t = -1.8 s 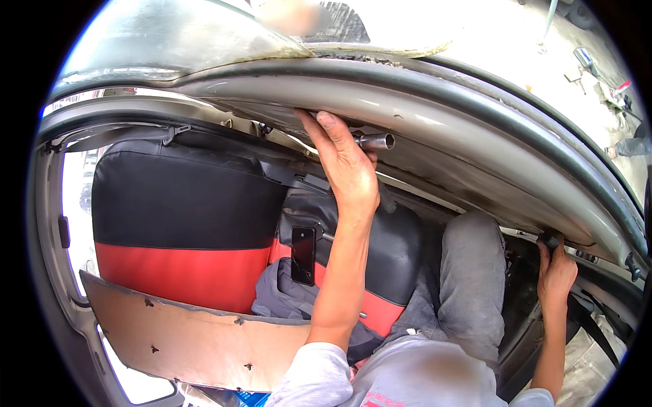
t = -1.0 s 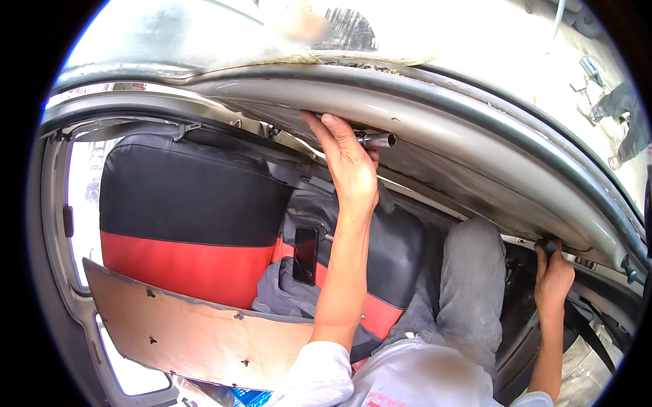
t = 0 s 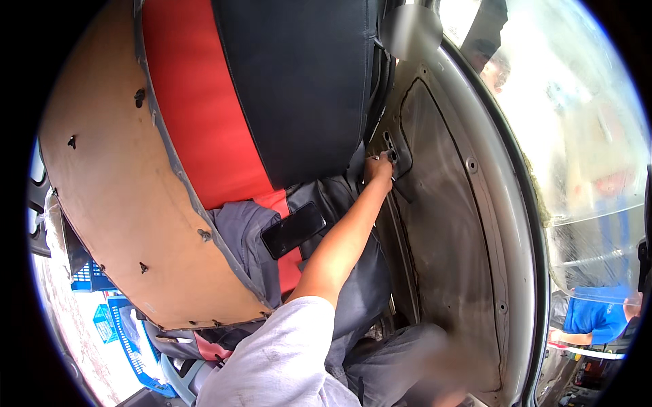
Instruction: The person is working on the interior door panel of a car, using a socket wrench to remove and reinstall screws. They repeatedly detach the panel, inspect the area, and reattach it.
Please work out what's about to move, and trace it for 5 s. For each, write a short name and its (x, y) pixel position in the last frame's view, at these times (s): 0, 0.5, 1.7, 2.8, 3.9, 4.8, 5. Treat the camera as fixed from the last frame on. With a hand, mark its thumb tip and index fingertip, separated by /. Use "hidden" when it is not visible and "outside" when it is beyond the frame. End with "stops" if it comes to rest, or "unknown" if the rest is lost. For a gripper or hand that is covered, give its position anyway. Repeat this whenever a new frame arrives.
chrome ratchet socket wrench with dark grip: (392, 181) (375, 164) (370, 155) (376, 148) hidden (374, 142) (366, 141)
left hand: (382, 151)/(383, 156) (372, 138)/(373, 142) (359, 141)/(373, 144) (367, 139)/(374, 143) (371, 142)/(373, 151) stops
right hand: (455, 372)/(463, 374) (454, 376)/(460, 380) (373, 165)/(375, 163) (368, 147)/(369, 157) (373, 169)/(377, 170) (355, 178)/(360, 172) (350, 179)/(358, 170)

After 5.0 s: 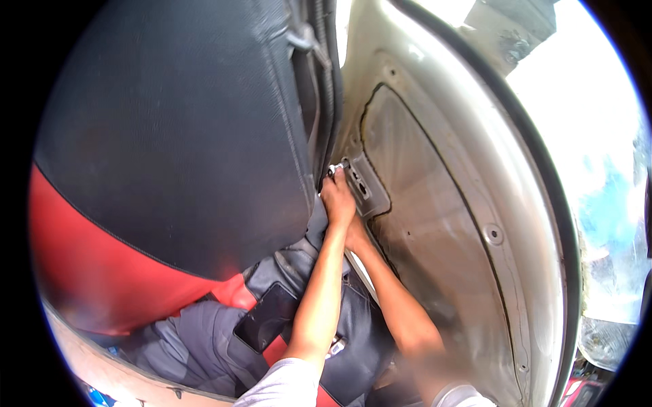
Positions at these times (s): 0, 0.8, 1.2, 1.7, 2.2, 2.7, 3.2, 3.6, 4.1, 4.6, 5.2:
chrome ratchet socket wrench with dark grip: (335, 171) (334, 173) (339, 173) (341, 185) (346, 189) (347, 192) (347, 194) (348, 195) (347, 196) (355, 210) (354, 198)
left hand: (340, 170)/(341, 178) (340, 167)/(342, 180) (336, 170)/(342, 180) (328, 167)/(341, 178) (327, 167)/(343, 176) (329, 168)/(342, 176) (329, 168)/(345, 179) (330, 166)/(346, 174) (331, 169)/(340, 179) (348, 192)/(351, 203) (354, 195)/(348, 191)
right hand: (325, 222)/(332, 205) (328, 218)/(334, 211) (339, 216)/(346, 203) (344, 221)/(350, 209) (350, 227)/(355, 214) (356, 226)/(363, 212) (356, 226)/(361, 214) (357, 223)/(360, 214) (363, 221)/(366, 211) (364, 249)/(365, 240) (353, 239)/(355, 227)

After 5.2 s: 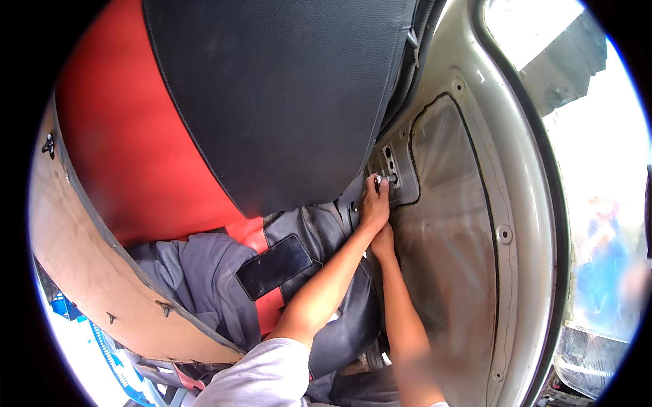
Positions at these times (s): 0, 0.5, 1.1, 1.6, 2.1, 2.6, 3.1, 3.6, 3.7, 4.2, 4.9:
chrome ratchet socket wrench with dark grip: (381, 184) (377, 183) (380, 198) (379, 198) (377, 196) (374, 203) (373, 203) (374, 204) (373, 205) (378, 186) (376, 200)
left hand: (382, 181)/(376, 177) (379, 177)/(380, 190) (383, 177)/(383, 183) (376, 173)/(381, 184) (374, 169)/(382, 186) (381, 179)/(382, 182) (381, 179)/(382, 183) (381, 179)/(381, 183) (381, 178)/(381, 184) (378, 177)/(379, 181) (372, 172)/(378, 183)
right hand: (368, 221)/(372, 211) (368, 221)/(372, 220) (373, 228)/(381, 221) (383, 220)/(388, 212) (381, 219)/(388, 211) (372, 231)/(379, 225) (373, 229)/(380, 223) (374, 228)/(380, 222) (374, 227)/(380, 221) (382, 205)/(389, 194) (375, 221)/(381, 221)

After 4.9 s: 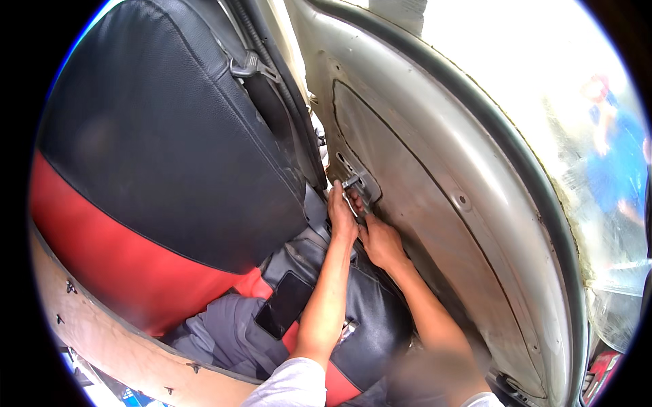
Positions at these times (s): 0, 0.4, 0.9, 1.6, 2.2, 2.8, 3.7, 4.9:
chrome ratchet socket wrench with dark grip: (352, 207) (345, 195) (351, 188) (338, 167) (339, 163) (334, 175) (334, 176) (332, 162)
left hand: (335, 183)/(347, 189) (324, 182)/(348, 173) (331, 174)/(348, 164) (331, 171)/(348, 161) (330, 172)/(348, 165) (321, 175)/(339, 168) stops
right hand: (359, 226)/(367, 223) (355, 210)/(365, 210) (349, 194)/(360, 194) (351, 187)/(343, 171) (330, 178)/(333, 176) (341, 189)/(345, 184) (346, 194)/(352, 191) (332, 185)/(333, 185)

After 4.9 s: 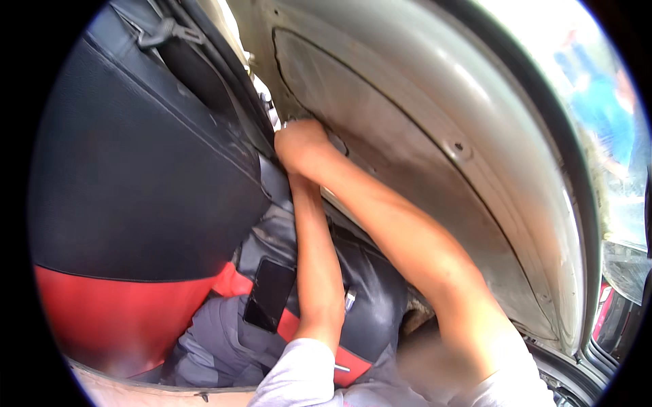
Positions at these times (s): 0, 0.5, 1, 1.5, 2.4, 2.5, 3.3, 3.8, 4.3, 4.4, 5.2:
chrome ratchet socket wrench with dark grip: (288, 124) (294, 139) hidden hidden (326, 179) (337, 201) (351, 247) (434, 240) (445, 220) (465, 225) (450, 176)
silver sliding van door with window: (469, 178) (469, 178) (469, 178) (469, 178) (469, 178) (469, 178) (543, 276) (553, 299) (541, 299) (546, 289) (536, 253)
left hand: (276, 140)/(294, 128) (277, 145)/(295, 132) (279, 140)/(298, 126) (266, 140)/(287, 125) (297, 155)/(320, 155) (312, 172)/(327, 179) (348, 212)/(337, 198) (454, 171)/(434, 149) (506, 141)/(461, 120) (534, 158)/(464, 116) (494, 82)/(451, 72)
right hand: (293, 149)/(294, 149) (300, 156)/(310, 155) (295, 138)/(297, 140) (280, 149)/(295, 151) (340, 210)/(342, 191) (351, 232)/(352, 212) (544, 343)/(545, 334) (555, 344)/(544, 327) (516, 335)/(517, 326) (505, 331)/(513, 326) (504, 308)/(508, 303)

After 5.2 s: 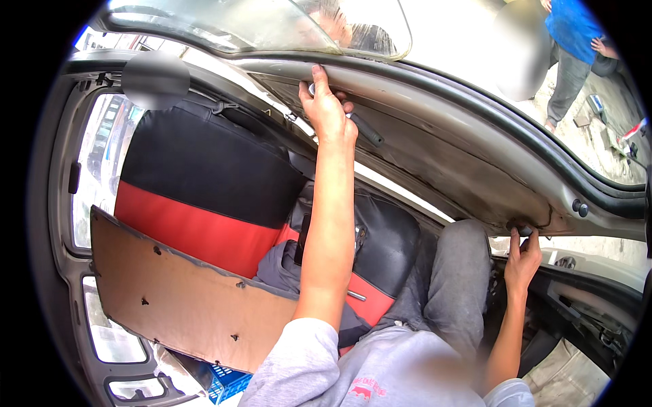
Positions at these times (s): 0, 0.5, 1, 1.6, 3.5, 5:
chrome ratchet socket wrench with dark grip: (346, 115) (367, 147) (368, 141) (360, 144) (468, 244) (424, 166)
silver sliding van door with window: (433, 129) (449, 159) (455, 156) (412, 107) (435, 158) (355, 93)
left hand: (316, 66)/(318, 71) (340, 94)/(344, 101) (339, 92)/(333, 94) (354, 99)/(350, 100) (482, 243)/(461, 213) (444, 176)/(438, 163)
right hand: (516, 231)/(523, 227) (534, 258)/(540, 258) (529, 253)/(536, 252) (478, 192)/(485, 185) (537, 278)/(547, 273) (445, 180)/(442, 163)

